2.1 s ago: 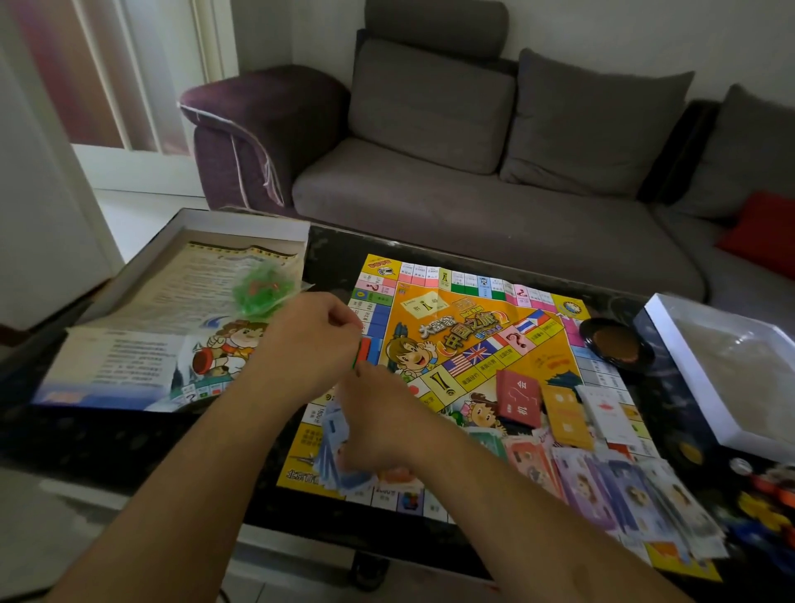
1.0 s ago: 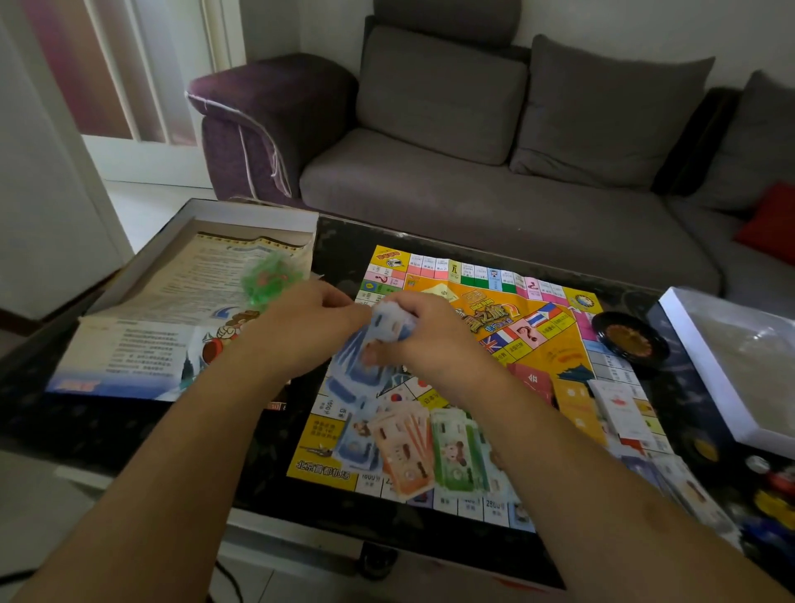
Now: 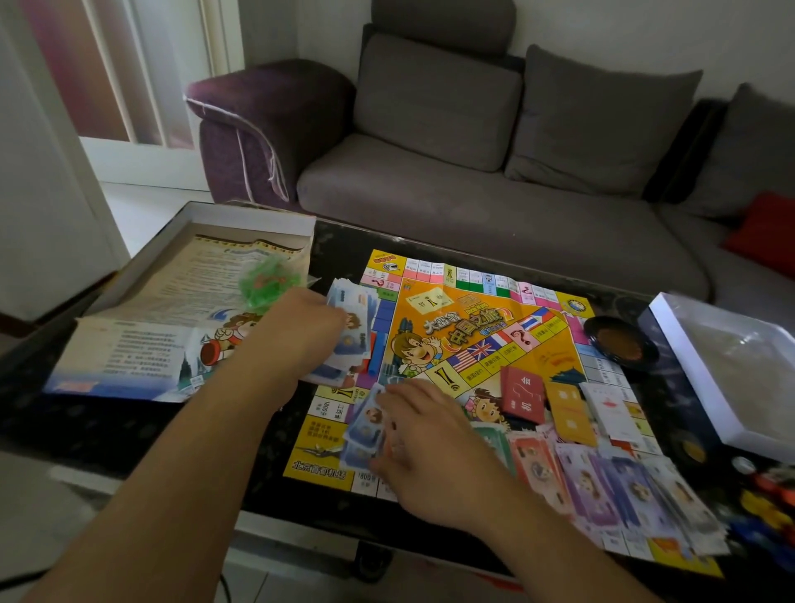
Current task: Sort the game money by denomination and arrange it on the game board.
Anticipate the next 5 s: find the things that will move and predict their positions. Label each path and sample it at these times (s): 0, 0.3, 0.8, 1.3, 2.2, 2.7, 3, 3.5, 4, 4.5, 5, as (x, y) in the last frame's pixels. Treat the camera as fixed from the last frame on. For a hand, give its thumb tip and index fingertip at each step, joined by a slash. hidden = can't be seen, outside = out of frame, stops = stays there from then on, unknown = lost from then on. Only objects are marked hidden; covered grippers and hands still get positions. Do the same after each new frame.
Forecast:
blue play money stack: (349, 329) (347, 324) (348, 327) (364, 337) (465, 399) (419, 388) (368, 358) (369, 350) (414, 375) (456, 386) (471, 407)
small blue play money pile: (366, 426) (342, 453) (325, 504) (439, 388) hidden hidden hidden hidden hidden hidden hidden
orange play money pile: (393, 441) (393, 441) (393, 441) (393, 441) (393, 441) (393, 441) (421, 443) (380, 519) (498, 395) (520, 373) hidden
left hand: (343, 317)/(345, 326) (340, 308)/(334, 322) (342, 311)/(337, 320) (363, 322)/(365, 325) (477, 403)/(491, 392) (448, 367)/(448, 377) (377, 331)/(389, 334) (384, 338)/(386, 337) (429, 348)/(435, 345) (462, 372)/(473, 368) (485, 391)/(491, 380)
right hand: (365, 454)/(371, 387) (331, 500)/(330, 433) (340, 569)/(315, 514) (457, 400)/(432, 358) (442, 457)/(471, 320) (429, 463)/(456, 323) (387, 484)/(403, 380) (391, 549)/(372, 484) (501, 423)/(474, 333) (468, 436)/(515, 317) (446, 457)/(484, 325)

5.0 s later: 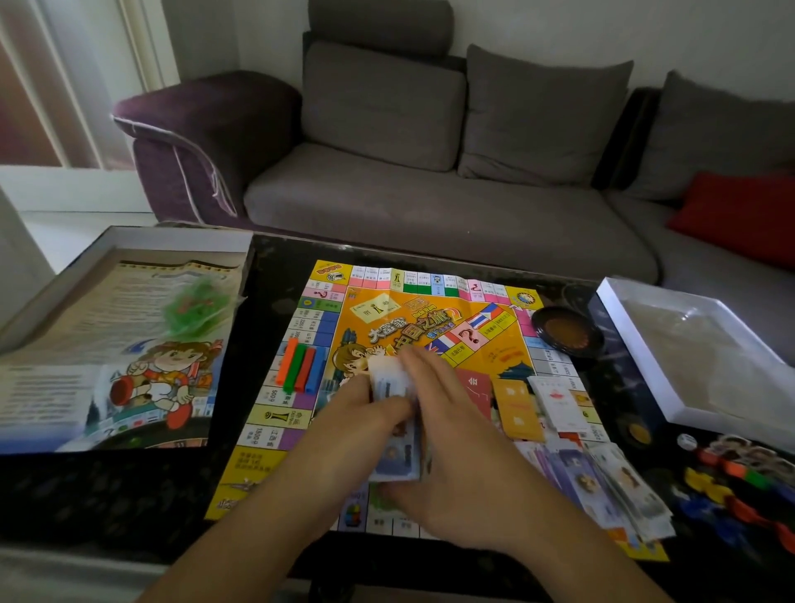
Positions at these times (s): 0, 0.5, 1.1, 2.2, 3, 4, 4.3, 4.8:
blue play money stack: (395, 420) (380, 410) (335, 378) (396, 416) (416, 433) (352, 397) stops
green play money pile: (383, 500) (383, 500) (362, 526) (423, 466) hidden hidden hidden hidden
teal play money pile: (426, 460) (426, 460) (426, 460) (426, 460) (426, 460) (426, 460) (436, 504) (379, 544)
left hand: (412, 402)/(418, 389) (399, 403)/(404, 394) (349, 362)/(358, 362) (404, 396)/(425, 385) (437, 424)/(435, 411) (372, 381)/(380, 381) (383, 379)/(389, 380) (376, 377)/(386, 374)
right hand: (369, 478)/(402, 333) (382, 489)/(406, 335) (362, 568)/(360, 479) (414, 469)/(397, 374) (390, 496)/(422, 347) (462, 553)/(412, 423) (432, 544)/(391, 456) outside/(346, 489)

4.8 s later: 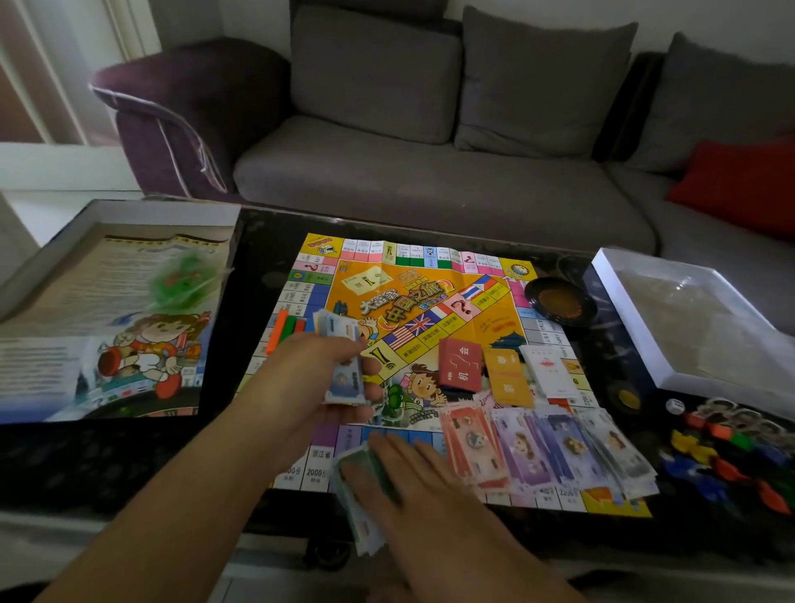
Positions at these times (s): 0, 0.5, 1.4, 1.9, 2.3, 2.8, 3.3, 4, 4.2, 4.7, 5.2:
blue play money stack: (343, 361) (336, 350) (399, 387) (425, 414) (424, 422) (388, 397) (389, 395) (424, 416) (416, 415) (445, 442) (436, 431)
teal play money pile: (361, 500) (398, 453) (464, 366) hidden hidden hidden hidden hidden hidden hidden hidden
red play money pile: (475, 445) (475, 445) hidden hidden hidden (474, 455) (456, 531) (478, 395) (479, 404) hidden hidden
left hand: (362, 344)/(373, 342) (349, 326)/(358, 319) (410, 374)/(412, 355) (437, 406)/(429, 379) (438, 419)/(443, 404) (407, 383)/(411, 369) (410, 376)/(422, 382) (430, 392)/(450, 380) (420, 401)/(445, 400) (457, 415)/(455, 412) (444, 426)/(456, 406)
right hand: (356, 563)/(335, 453) (433, 484)/(379, 436) (414, 438)/(451, 312) (399, 455)/(423, 329) (416, 491)/(418, 341) (461, 500)/(449, 403) outside/(422, 516) (434, 457)/(432, 391) (430, 470)/(475, 343) (416, 487)/(454, 348) (469, 503)/(472, 359)

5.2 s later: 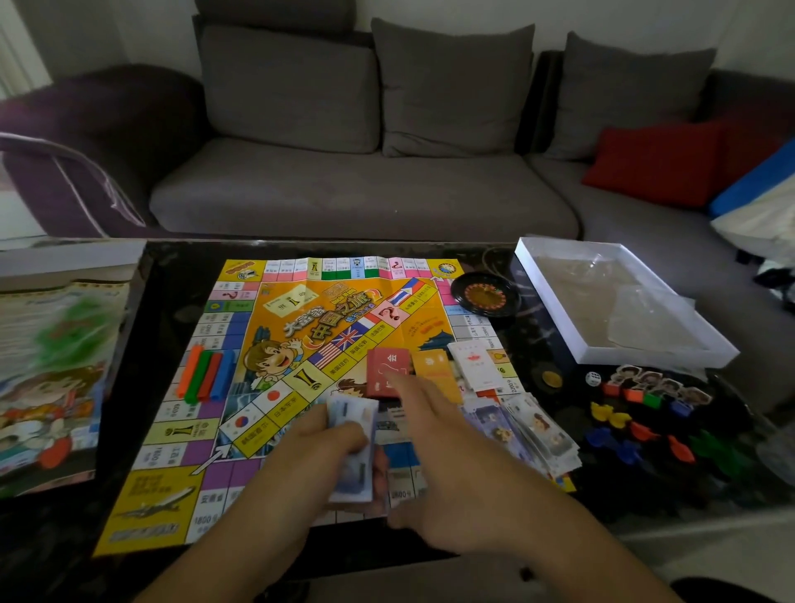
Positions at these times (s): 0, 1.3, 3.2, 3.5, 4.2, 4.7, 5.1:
blue play money stack: (353, 448) (322, 431) (371, 461) (364, 448) (350, 440) (351, 446) (382, 447)
blue-violet play money pile: (498, 431) (498, 431) (498, 431) (489, 444) (467, 475) (448, 501) (415, 418)
left hand: (360, 441)/(372, 417) (335, 416)/(355, 418) (383, 433)/(379, 440) (373, 442)/(379, 422) (363, 429)/(362, 425) (364, 435)/(378, 425) (390, 429)/(414, 401)
right hand: (389, 515)/(378, 368) (378, 534)/(376, 506) unknown

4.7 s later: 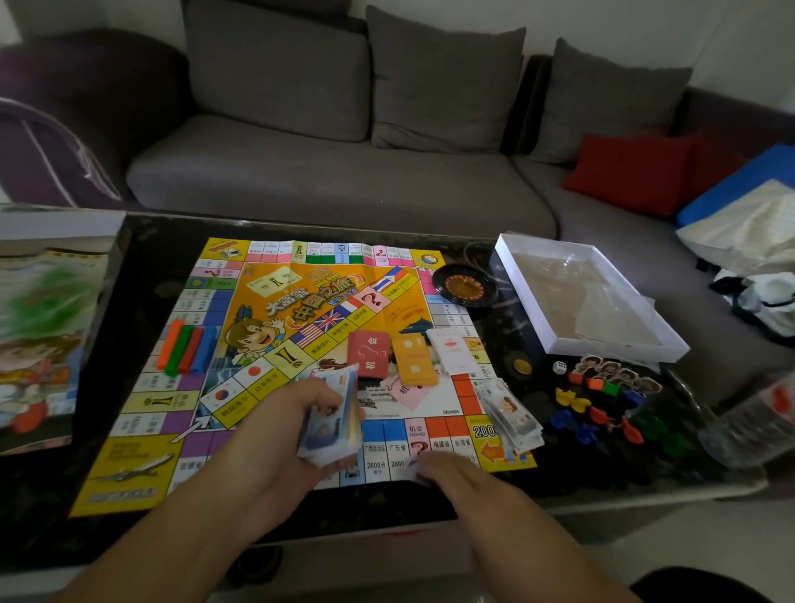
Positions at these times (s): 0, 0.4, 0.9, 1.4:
blue play money stack: (330, 416) (361, 416) (353, 400) (346, 404)
blue-violet play money pile: (420, 470) (392, 392) (393, 408) (389, 416)
gray-white play money pile: (508, 414) (508, 414) (491, 418) (475, 421)
left hand: (344, 405)/(357, 398) (369, 399)/(392, 376) (359, 382)/(373, 367) (359, 381)/(366, 377)
right hand: (452, 518)/(402, 460) (407, 466)/(397, 399) (447, 420)/(436, 363) (455, 451)/(467, 392)

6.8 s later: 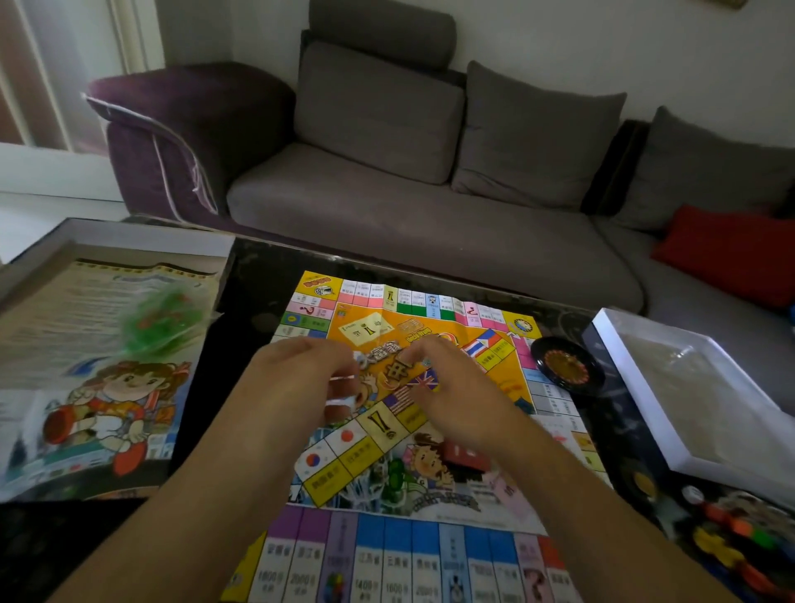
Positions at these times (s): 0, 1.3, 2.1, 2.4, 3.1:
red card deck: (466, 455) (463, 455) (426, 498) (432, 494) (402, 422)
yellow card deck: hidden hidden (521, 456) (527, 462) (445, 424)
left hand: (353, 361)/(360, 370) (456, 456)/(439, 441) (449, 470)/(455, 470) (454, 480)/(461, 471) (433, 419)/(438, 423)
right hand: (415, 388)/(404, 364) (466, 449)/(455, 419) (527, 484)/(505, 409) (530, 454)/(512, 429) (459, 426)/(458, 412)

